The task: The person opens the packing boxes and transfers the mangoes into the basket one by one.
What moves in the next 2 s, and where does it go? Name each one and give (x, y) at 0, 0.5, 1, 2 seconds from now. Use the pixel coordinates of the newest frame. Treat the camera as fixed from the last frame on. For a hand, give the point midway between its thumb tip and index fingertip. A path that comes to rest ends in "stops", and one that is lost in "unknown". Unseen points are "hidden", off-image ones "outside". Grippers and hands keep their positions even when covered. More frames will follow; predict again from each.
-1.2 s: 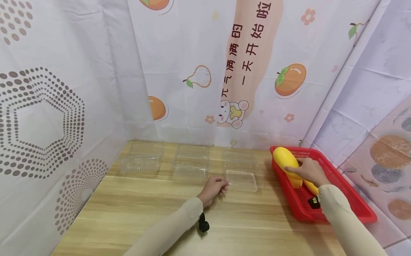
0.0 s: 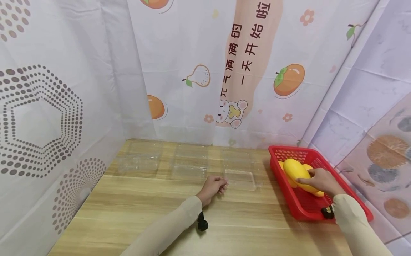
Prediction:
yellow mango: (299, 175) (305, 181) (309, 188) (313, 198)
right hand: (302, 182) (308, 185) (311, 192) (315, 201)

